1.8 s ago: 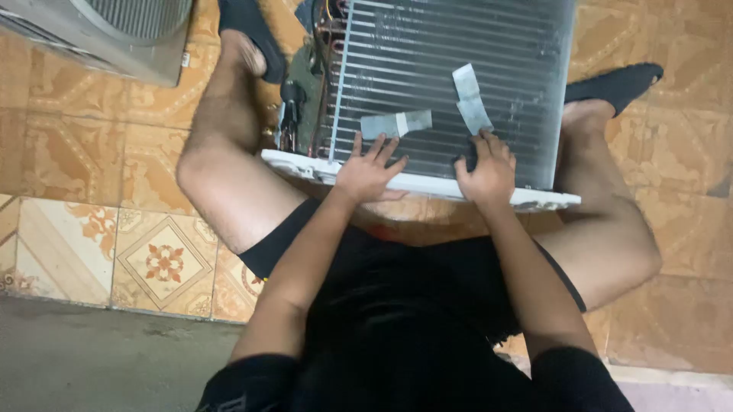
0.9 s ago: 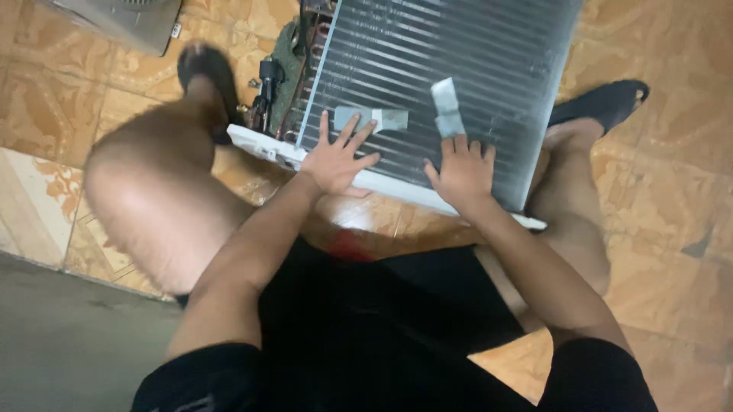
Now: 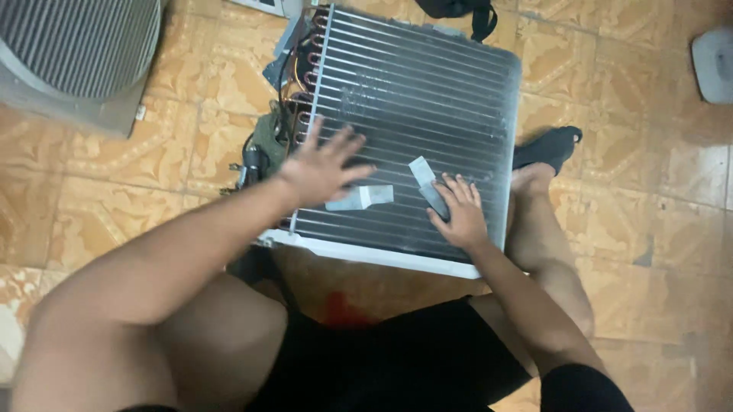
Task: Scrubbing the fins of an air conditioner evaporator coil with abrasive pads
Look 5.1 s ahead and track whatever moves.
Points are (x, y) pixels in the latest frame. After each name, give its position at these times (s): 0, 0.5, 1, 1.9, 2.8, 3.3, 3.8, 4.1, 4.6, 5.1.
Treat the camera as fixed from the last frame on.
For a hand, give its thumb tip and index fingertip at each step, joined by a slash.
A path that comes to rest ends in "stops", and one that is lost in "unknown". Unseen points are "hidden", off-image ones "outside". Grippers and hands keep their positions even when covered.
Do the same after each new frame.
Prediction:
left hand: (347, 193)/(368, 168) (247, 66)/(239, 55) (323, 119)/(307, 90) (345, 198)/(361, 167) (282, 240)/(289, 222) (275, 224)/(259, 216) (275, 226)/(256, 215) (266, 225)/(248, 211) (275, 224)/(261, 222) (288, 225)/(307, 220)
right hand: (428, 212)/(432, 184) (440, 212)/(448, 183) (439, 212)/(445, 183) (521, 189)/(521, 187) (454, 267)/(470, 262) (459, 259)/(462, 241) (455, 260)/(461, 244) (454, 259)/(459, 241) (462, 273)/(472, 267) (456, 274)/(457, 258)

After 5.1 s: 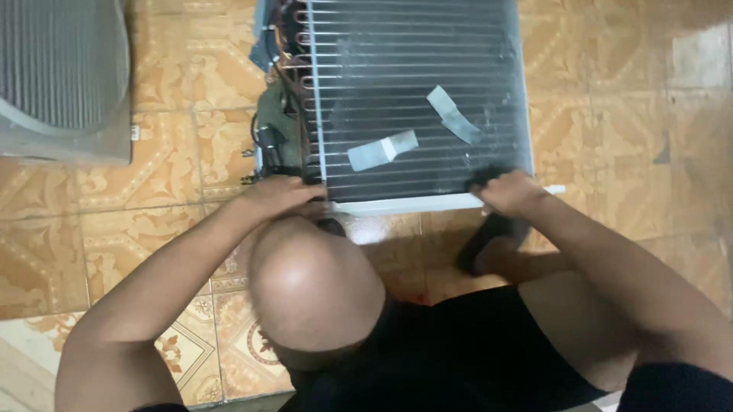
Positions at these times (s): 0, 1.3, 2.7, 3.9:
gray pad strip with white band: (384, 150) (375, 142) hidden (421, 112)
bent gray pad strip: (454, 117) (443, 113) (517, 116) (500, 120)
left hand: (317, 208)/(331, 198) (335, 178)/(317, 186) (447, 145)/(448, 138) (412, 130)/(402, 118)
right hand: (484, 210)/(481, 193) (448, 145)/(460, 122) (521, 125)/(494, 74) (487, 121)/(483, 135)

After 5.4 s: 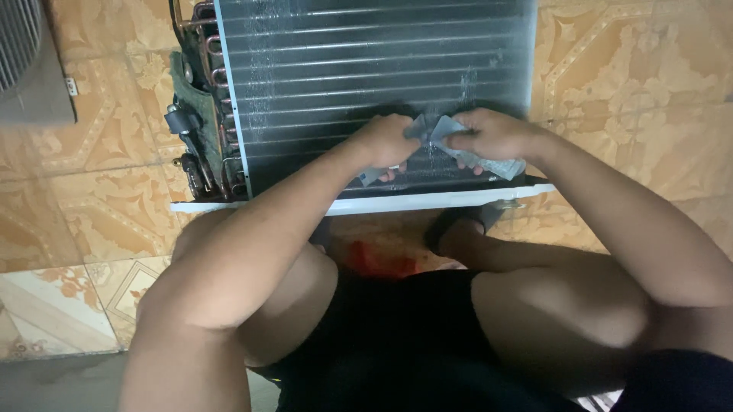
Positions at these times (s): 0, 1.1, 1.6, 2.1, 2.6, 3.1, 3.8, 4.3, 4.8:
gray pad strip with white band: (384, 164) (391, 123) hidden hidden hidden (422, 128) (412, 147) (410, 150) (406, 162)
bent gray pad strip: (475, 151) (478, 125) (490, 121) (501, 114) (506, 118) (496, 118) (497, 148) (492, 150) (490, 155)
left hand: (415, 142)/(410, 132) (387, 135)/(394, 108) (339, 147)/(354, 131) (348, 141)/(368, 124) (406, 140)/(412, 108) (432, 128)/(430, 110) (431, 145)/(430, 125) (430, 146)/(428, 123) (436, 151)/(436, 132)
right hand: (445, 142)/(447, 149) (454, 123)/(458, 120) (473, 117)/(478, 116) (486, 92)/(485, 99) (486, 102)/(486, 103) (470, 110)/(483, 120) (463, 138)/(474, 152) (460, 136)/(470, 153) (456, 138)/(464, 154)

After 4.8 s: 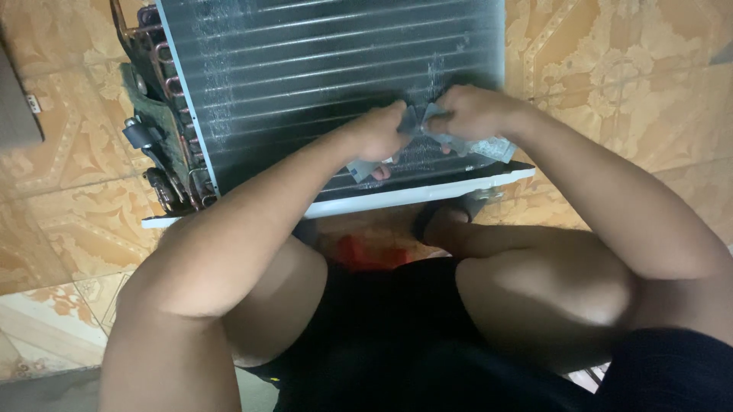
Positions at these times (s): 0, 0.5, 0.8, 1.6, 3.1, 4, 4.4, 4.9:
gray pad strip with white band: (378, 154) (376, 165) (375, 170) (369, 172) hidden hidden (325, 172) (326, 178)
bent gray pad strip: (465, 140) (473, 149) (474, 150) (473, 148) (453, 127) (448, 142) (433, 163) (422, 168)
left hand: (407, 141)/(407, 121) (414, 145)/(411, 122) (415, 133)/(411, 116) (411, 129)/(407, 105) (347, 128)/(359, 93) (337, 143)/(348, 117) (357, 159)/(368, 138) (348, 166)/(353, 163)
right hand: (429, 125)/(440, 141) (429, 130)/(440, 144) (422, 129)/(438, 142) (433, 126)/(441, 140) (426, 114)/(436, 119) (417, 136)/(443, 146) (398, 162)/(403, 162) (385, 160)/(394, 166)

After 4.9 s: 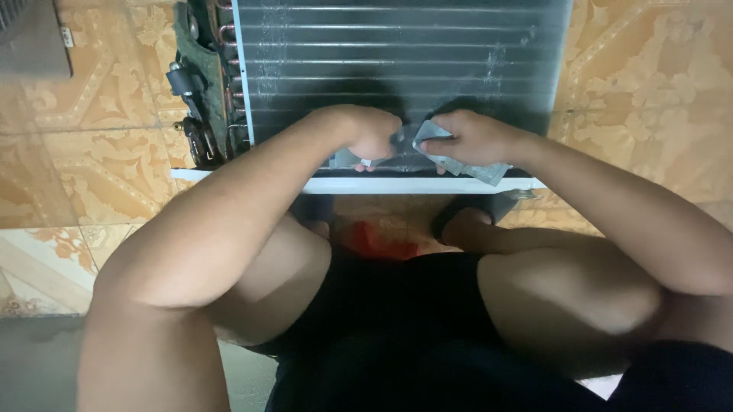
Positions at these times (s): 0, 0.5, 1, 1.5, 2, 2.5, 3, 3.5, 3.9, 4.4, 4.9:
gray pad strip with white band: (360, 158) (362, 165) (363, 169) (366, 170) (356, 163) (362, 177) (361, 187) (363, 186) (367, 186) (364, 194) (359, 189)
bent gray pad strip: (460, 160) (457, 161) (455, 169) (455, 170) (463, 163) (456, 168) (453, 172) (454, 172) (453, 172) (456, 182) (457, 176)
left hand: (385, 148)/(387, 147) (386, 153)/(389, 159) (392, 157)/(393, 163) (398, 152)/(401, 156) (389, 150)/(387, 156) (386, 163)/(388, 177) (396, 173)/(394, 179) (391, 169)/(393, 178) (393, 175)/(395, 169) (396, 169)/(399, 164) (386, 175)/(391, 167)
right hand: (425, 147)/(430, 156) (425, 144)/(429, 152) (418, 145)/(424, 156) (417, 139)/(425, 151) (426, 144)/(433, 152) (421, 147)/(429, 156) (413, 155)/(421, 164) (415, 150)/(421, 160) (416, 151)/(423, 159) (417, 164)/(423, 167) (421, 152)/(426, 160)

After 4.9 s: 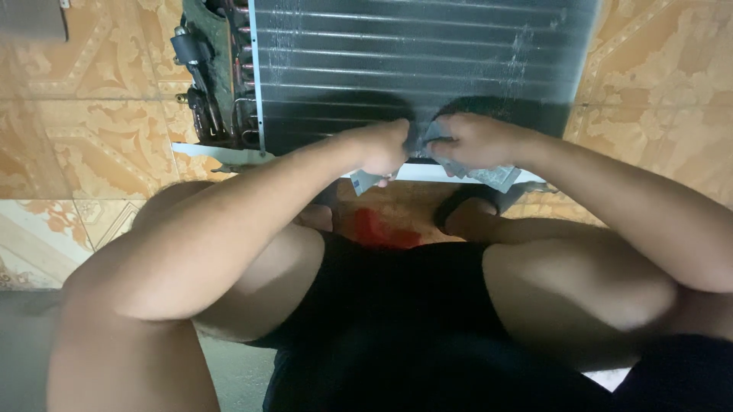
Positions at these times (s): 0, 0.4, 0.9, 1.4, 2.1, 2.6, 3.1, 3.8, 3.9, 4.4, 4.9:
gray pad strip with white band: (369, 177) (370, 179) (373, 182) (370, 187) (371, 175) (371, 172) (375, 169) (384, 173) (385, 176) (378, 176) (376, 177)
left hand: (398, 164)/(403, 157) (406, 162)/(411, 157) (405, 168)/(406, 173) (413, 165)/(414, 160) (407, 161)/(405, 171) (404, 162)/(400, 177) (403, 171)/(400, 174) (403, 171)/(400, 177) (405, 170)/(398, 180) (413, 160)/(405, 180) (412, 158)/(409, 172)
right hand: (435, 142)/(439, 151) (433, 143)/(438, 154) (434, 144)/(436, 156) (430, 143)/(437, 154) (428, 144)/(432, 153) (427, 148)/(434, 160) (427, 152)/(434, 166) (426, 151)/(434, 166) (428, 152)/(434, 166) (424, 153)/(440, 166) (425, 153)/(441, 164)

